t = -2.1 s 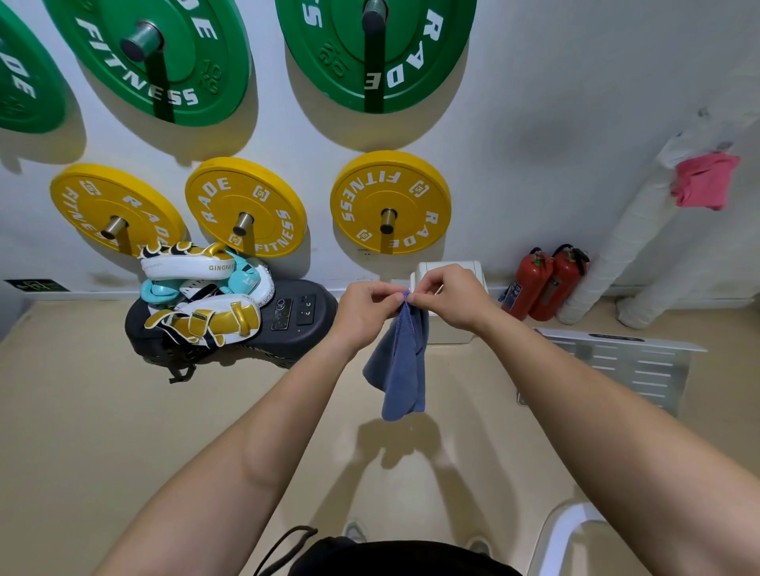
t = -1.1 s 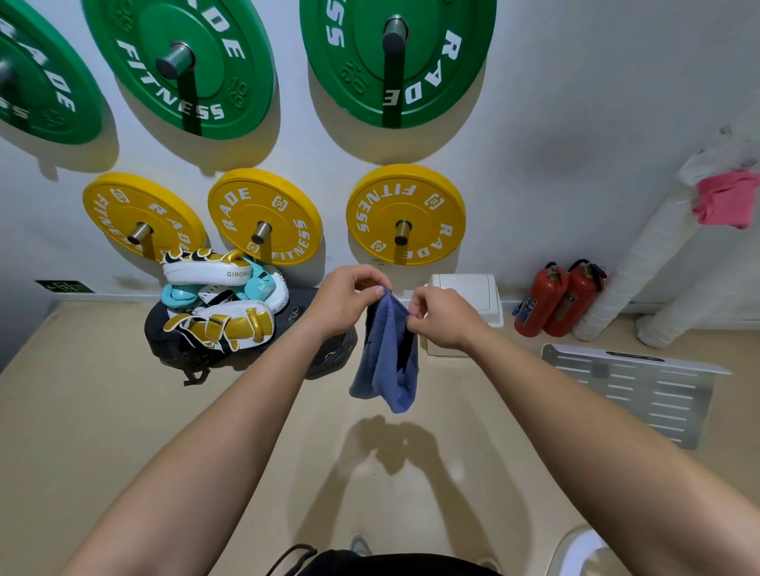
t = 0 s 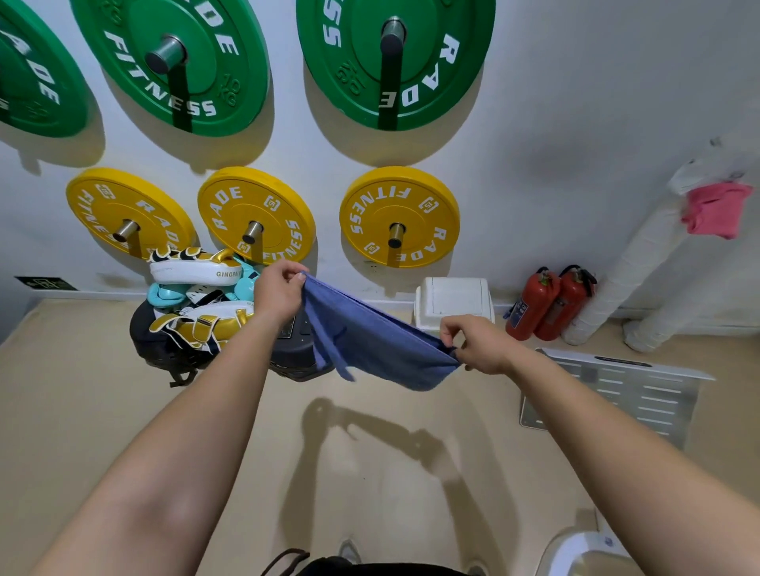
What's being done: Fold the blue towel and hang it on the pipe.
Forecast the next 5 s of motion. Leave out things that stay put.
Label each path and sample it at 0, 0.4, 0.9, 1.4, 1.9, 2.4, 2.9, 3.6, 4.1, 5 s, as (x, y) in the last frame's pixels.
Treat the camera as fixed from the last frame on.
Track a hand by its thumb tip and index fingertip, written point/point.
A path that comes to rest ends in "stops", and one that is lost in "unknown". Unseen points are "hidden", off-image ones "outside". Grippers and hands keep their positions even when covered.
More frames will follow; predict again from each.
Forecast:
blue towel: (378, 340) (384, 338) (417, 311) (419, 370) (413, 379) (399, 373) (382, 378) (388, 384) (406, 385) (424, 373)
left hand: (299, 272)/(306, 271) (304, 263)/(309, 262) (319, 271)/(322, 269) (404, 320)/(410, 317) (406, 331)/(409, 326) (390, 327)/(399, 321) (376, 337)/(385, 332) (374, 344)/(383, 345) (361, 336)/(368, 332) (382, 321)/(385, 321)
right hand: (464, 352)/(452, 348) (469, 346)/(469, 352) (504, 270)/(504, 273) (431, 322)/(435, 329) (416, 341)/(414, 340) (425, 349)/(412, 340) (396, 353)/(407, 348) (450, 363)/(448, 360) (443, 364)/(424, 364) (464, 335)/(457, 342)

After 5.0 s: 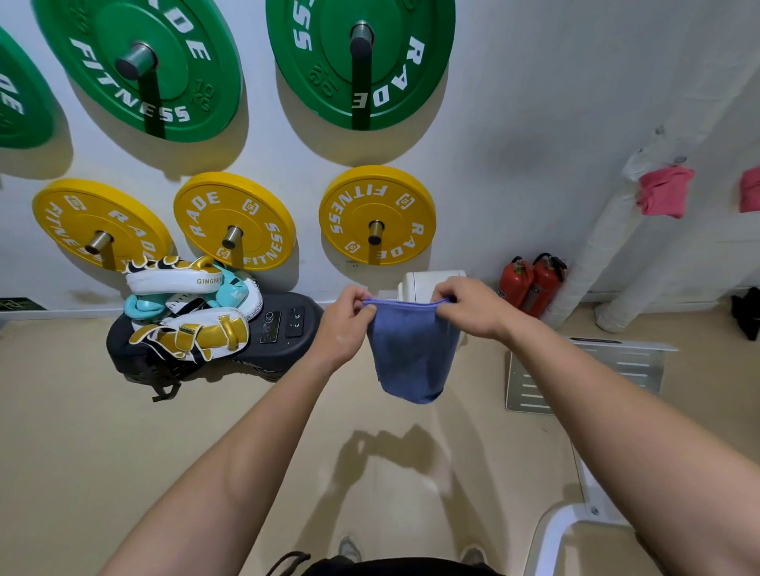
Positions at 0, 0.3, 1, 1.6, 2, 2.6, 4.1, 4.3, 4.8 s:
blue towel: (411, 348) (412, 332) (404, 335) (418, 302) (413, 317) (399, 340) (419, 335) (431, 345) (490, 327)
left hand: (368, 302)/(371, 302) (372, 282)/(368, 278) (413, 315)/(401, 299) (365, 351)/(359, 355) (335, 310)/(338, 316) (396, 320)/(403, 317) (399, 336)/(380, 319) (418, 339)/(403, 296) (477, 297)/(465, 294)
right hand: (445, 309)/(439, 316) (441, 275)/(426, 278) (396, 303)/(408, 299) (456, 226)/(456, 228) (487, 263)/(491, 273) (402, 322)/(410, 321) (432, 301)/(431, 298) (422, 319)/(427, 313) (518, 325)/(527, 322)

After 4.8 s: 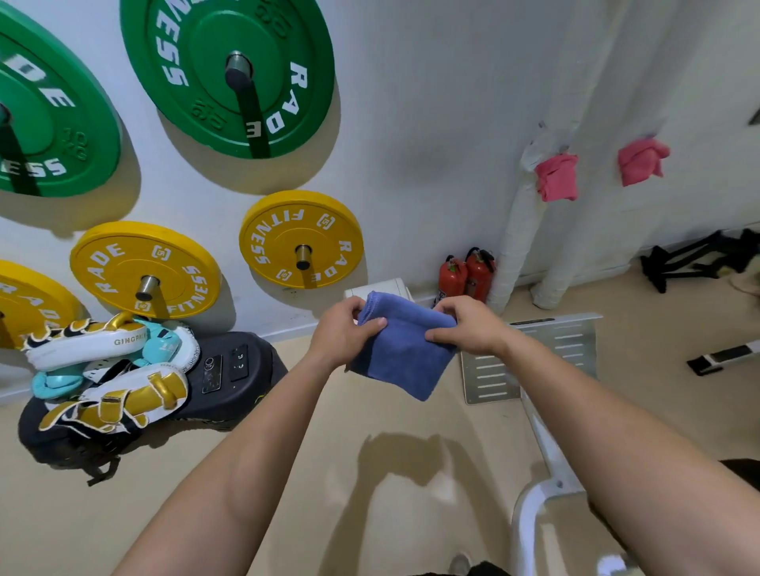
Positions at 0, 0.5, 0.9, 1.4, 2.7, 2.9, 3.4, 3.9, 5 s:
blue towel: (403, 344) (528, 214) (571, 73) outside outside outside outside outside outside
left hand: (386, 316)/(375, 315) (507, 187)/(490, 190) (557, 43)/(543, 52) outside outside outside outside outside outside
right hand: (427, 338)/(436, 333) (565, 191)/(573, 171) (614, 52)/(610, 37) outside outside outside outside outside outside

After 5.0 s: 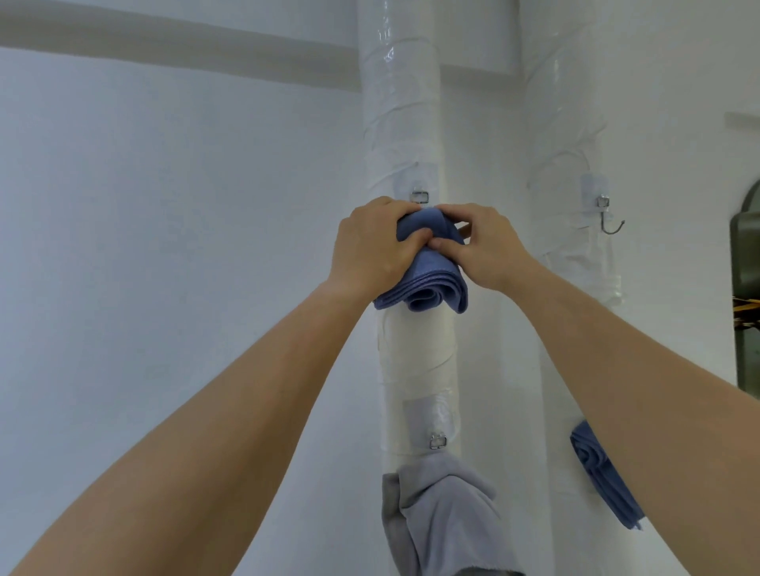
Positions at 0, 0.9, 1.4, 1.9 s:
left hand: (425, 224)/(424, 209) (419, 268)/(407, 218) (419, 272)/(409, 220) (406, 250)/(409, 216)
right hand: (430, 237)/(422, 215) (436, 264)/(443, 217) (429, 268)/(439, 215) (435, 260)/(443, 217)

